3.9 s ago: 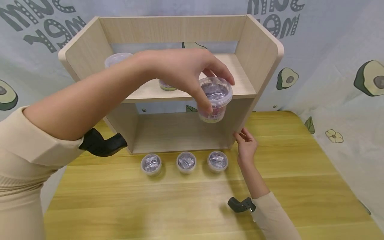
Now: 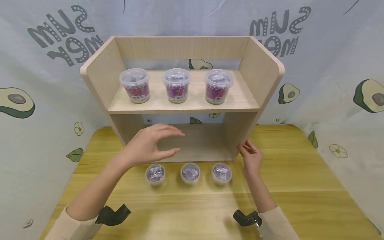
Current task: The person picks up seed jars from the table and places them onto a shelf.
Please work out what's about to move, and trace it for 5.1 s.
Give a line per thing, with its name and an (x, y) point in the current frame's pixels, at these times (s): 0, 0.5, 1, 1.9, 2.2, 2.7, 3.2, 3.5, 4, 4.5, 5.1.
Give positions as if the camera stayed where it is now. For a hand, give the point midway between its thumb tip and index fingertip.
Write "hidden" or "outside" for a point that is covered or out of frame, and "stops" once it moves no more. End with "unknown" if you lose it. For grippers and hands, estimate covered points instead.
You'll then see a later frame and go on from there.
seed jar with yellow label: (155, 175) (155, 175) (157, 175) (157, 175) (157, 175) (157, 174) (157, 174) (155, 169) (152, 164) (149, 152) (149, 145)
left hand: (187, 144) (176, 165) (173, 172) (169, 175) (169, 175) (169, 175) (170, 175) (168, 170) (165, 165) (160, 151) (161, 143)

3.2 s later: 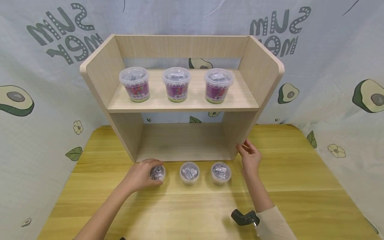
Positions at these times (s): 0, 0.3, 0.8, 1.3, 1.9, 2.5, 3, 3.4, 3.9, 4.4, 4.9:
seed jar with yellow label: (157, 173) (155, 167) (151, 163) (148, 151) (149, 144) stops
left hand: (169, 174) (167, 169) (164, 164) (160, 151) (160, 142) (160, 144) (163, 140) (165, 133) (171, 141) (178, 159) (182, 161)

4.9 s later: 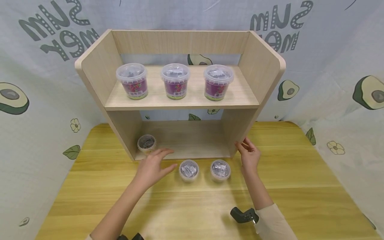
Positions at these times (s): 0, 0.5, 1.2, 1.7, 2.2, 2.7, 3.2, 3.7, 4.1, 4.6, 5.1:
seed jar with yellow label: (188, 171) (188, 171) (190, 171) (190, 171) (190, 171) (187, 170) (178, 163) (173, 160) (172, 149) (175, 142) (175, 141)
left hand: (182, 159) (197, 165) (202, 170) (202, 171) (202, 171) (200, 170) (190, 164) (185, 160) (184, 151) (186, 143) (186, 141)

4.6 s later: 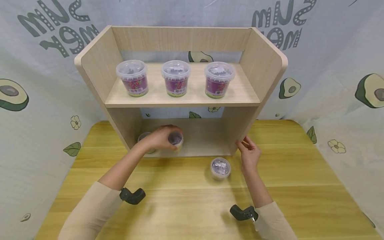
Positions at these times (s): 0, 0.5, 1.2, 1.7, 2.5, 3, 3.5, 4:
left hand: (186, 141) (187, 139) (187, 137) (190, 131) (199, 151) (201, 157) (208, 163) (220, 159)

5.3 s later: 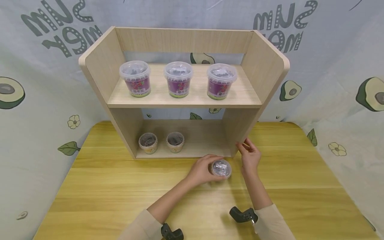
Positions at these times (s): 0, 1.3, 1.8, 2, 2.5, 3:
seed jar with yellow label: (221, 169) (218, 159) (213, 148) (212, 145) (209, 141) (208, 143)
left hand: (232, 169) (229, 159) (225, 148) (224, 145) (221, 140) (219, 141)

